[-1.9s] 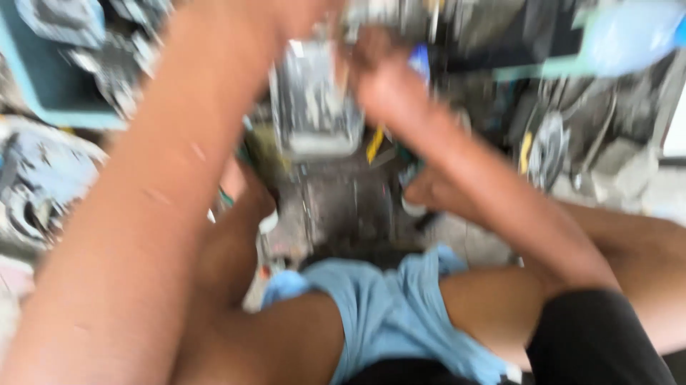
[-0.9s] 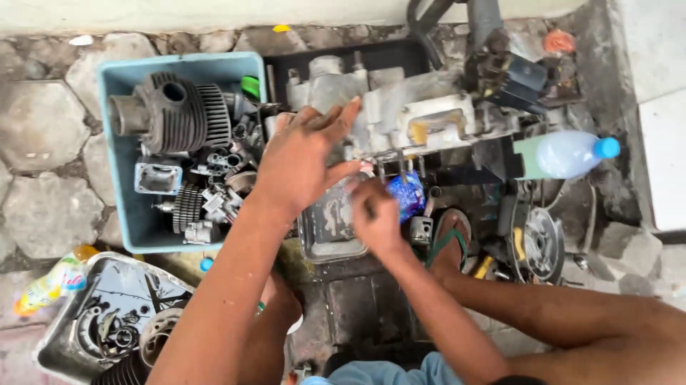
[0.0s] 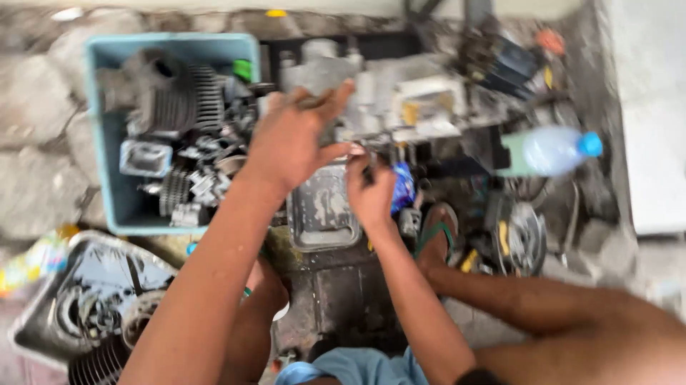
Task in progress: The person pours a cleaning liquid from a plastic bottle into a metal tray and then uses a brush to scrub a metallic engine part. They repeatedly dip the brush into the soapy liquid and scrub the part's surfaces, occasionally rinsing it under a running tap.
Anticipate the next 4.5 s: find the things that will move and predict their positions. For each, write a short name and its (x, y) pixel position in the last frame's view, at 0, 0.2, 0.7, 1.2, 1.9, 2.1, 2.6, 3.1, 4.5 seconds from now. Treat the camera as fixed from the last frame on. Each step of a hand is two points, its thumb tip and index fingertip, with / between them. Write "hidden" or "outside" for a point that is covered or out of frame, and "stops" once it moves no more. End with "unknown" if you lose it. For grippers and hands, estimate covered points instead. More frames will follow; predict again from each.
plastic bottle with blue cap: (544, 151) (544, 151) (544, 151) (544, 151) (531, 162) (522, 159) (628, 177) (532, 242) (402, 259)
paintbrush with black-tipped handle: (366, 171) (359, 171) (357, 169) (341, 207) stops
left hand: (349, 154)/(352, 91) (347, 151)/(349, 86) (342, 154)/(337, 84) (321, 209)/(304, 190) (495, 182)/(491, 148) (494, 176)/(494, 142) (593, 198)/(599, 147) (391, 231)/(425, 225) (280, 262)/(301, 241)
right hand: (349, 171)/(344, 184) (344, 167)/(339, 179) (350, 172)/(344, 165) (381, 193)/(390, 190) (492, 179)/(524, 158) (487, 180)/(517, 159) (556, 181)/(599, 158) (542, 239)/(570, 208) (444, 220)/(508, 205)

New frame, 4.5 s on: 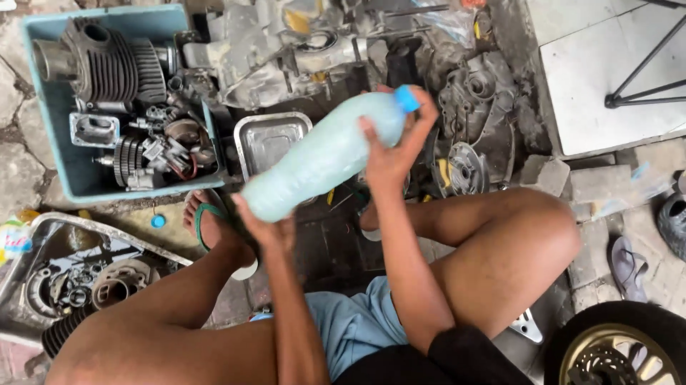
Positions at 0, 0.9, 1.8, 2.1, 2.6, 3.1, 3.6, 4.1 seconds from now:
plastic bottle with blue cap: (327, 153) (314, 182) (320, 154) (344, 153) (317, 166) (305, 199) (315, 202) (320, 199)
left hand: (232, 191)/(254, 178) (280, 203)/(300, 188) (285, 193)/(312, 176) (294, 184)/(260, 157) (292, 206)/(268, 214) (343, 242)/(323, 238) (341, 240)/(323, 233) (352, 243)/(328, 231)
right hand: (362, 118)/(414, 97) (295, 185)/(331, 141) (319, 154)/(339, 102) (412, 120)/(432, 106) (341, 111)/(365, 93) (280, 149)/(282, 118) (288, 148)/(290, 132) (299, 144)/(301, 125)

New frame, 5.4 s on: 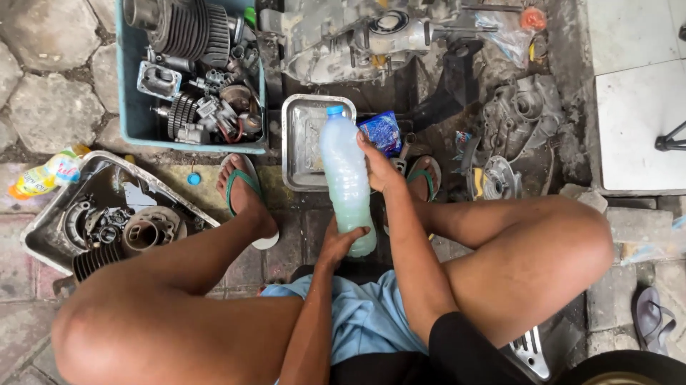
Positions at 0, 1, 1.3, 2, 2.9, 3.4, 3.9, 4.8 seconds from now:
plastic bottle with blue cap: (348, 180) (355, 176) (355, 172) (344, 160) (366, 153) (370, 155) (368, 155) (334, 157)
small rectangular metal tray: (311, 142) (311, 142) (311, 142) (311, 142) (302, 117) (301, 117) (303, 118) (303, 128)
left hand: (376, 226)/(347, 210) (380, 223)/(364, 209) (381, 221)/(360, 205) (372, 219)/(351, 195) (375, 214)/(361, 193) (375, 218)/(362, 195) (375, 218)/(362, 195) (358, 210)/(345, 197)
right hand: (359, 132)/(349, 138) (345, 155)/(359, 130) (350, 157)/(360, 135) (352, 124)/(345, 115) (364, 152)/(359, 143) (381, 160)/(377, 150) (341, 146)/(338, 137) (345, 146)/(343, 142)

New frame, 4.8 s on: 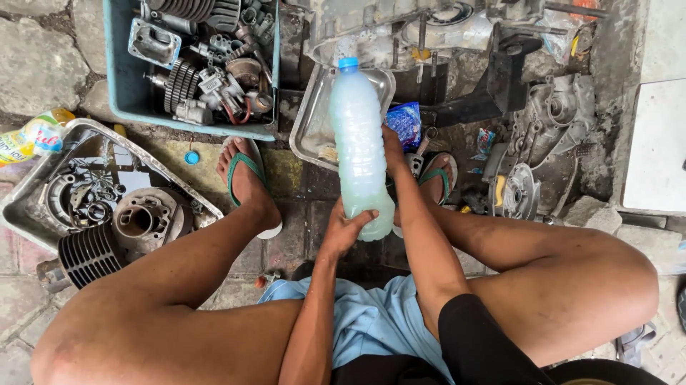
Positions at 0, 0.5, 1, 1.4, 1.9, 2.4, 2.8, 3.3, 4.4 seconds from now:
plastic bottle with blue cap: (359, 150) (361, 151) (352, 145) (354, 142) (349, 146) (374, 149) (362, 146) (362, 148) (365, 139)
small rectangular metal tray: (332, 115) (333, 116) (359, 111) (361, 112) (361, 113) (338, 118) (346, 118) (336, 118) (328, 129)
left hand: (380, 214)/(364, 195) (378, 215)/(363, 195) (376, 214)/(360, 194) (375, 214)/(358, 191) (367, 215)/(351, 189) (378, 221)/(367, 194) (373, 216)/(361, 193) (371, 215)/(360, 194) (374, 213)/(364, 189)
right hand: (368, 133)/(366, 128) (373, 128)/(373, 122) (378, 127)/(379, 122) (378, 128)/(379, 122) (377, 131)/(379, 126) (373, 132)/(374, 122) (375, 134)/(374, 122) (376, 132)/(379, 121) (366, 147)/(368, 137)

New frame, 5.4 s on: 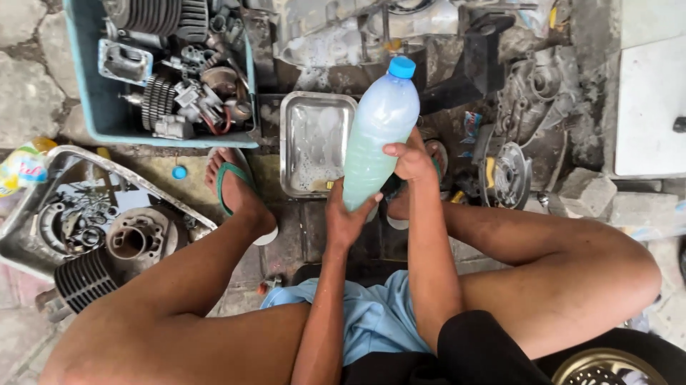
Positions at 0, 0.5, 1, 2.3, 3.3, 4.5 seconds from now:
plastic bottle with blue cap: (378, 134) (441, 128) (536, 89) (497, 48) stops
paintbrush with black-tipped handle: (330, 185) (330, 185) (330, 185) (330, 185) (356, 65) (302, 71)
small rectangular metal tray: (317, 144) (317, 144) (317, 144) (309, 137) (307, 154) (307, 154)
left hand: (380, 197)/(356, 177) (427, 187)/(397, 155) (458, 151)/(450, 117) (281, 167)/(268, 158) (285, 120)/(268, 109) (320, 20)/(298, 7)
right hand: (382, 152)/(388, 110) (433, 136)/(463, 94) (525, 93)/(596, 87) (463, 99)/(474, 97) (371, 92)/(365, 77) (315, 83)/(306, 71)

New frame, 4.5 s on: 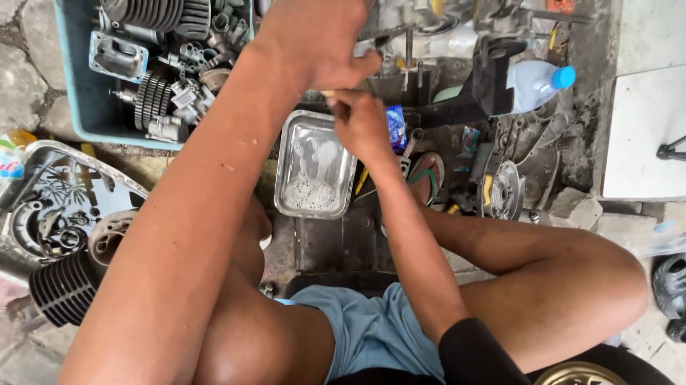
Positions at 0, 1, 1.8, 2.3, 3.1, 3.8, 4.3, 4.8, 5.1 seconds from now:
paintbrush with black-tipped handle: (332, 95) (330, 81) (409, 108) outside outside outside outside outside outside
left hand: (365, 52)/(341, 34) (316, 70)/(296, 58) (335, 41)/(321, 17) (292, 40)/(286, 37) (294, 16)/outside (290, 11)/outside (287, 14)/(287, 12) outside outside
right hand: (343, 107)/(334, 93) (331, 97)/(332, 74) (429, 134)/(420, 108) outside (365, 10)/outside (293, 19)/(332, 24) outside/(322, 7) outside outside

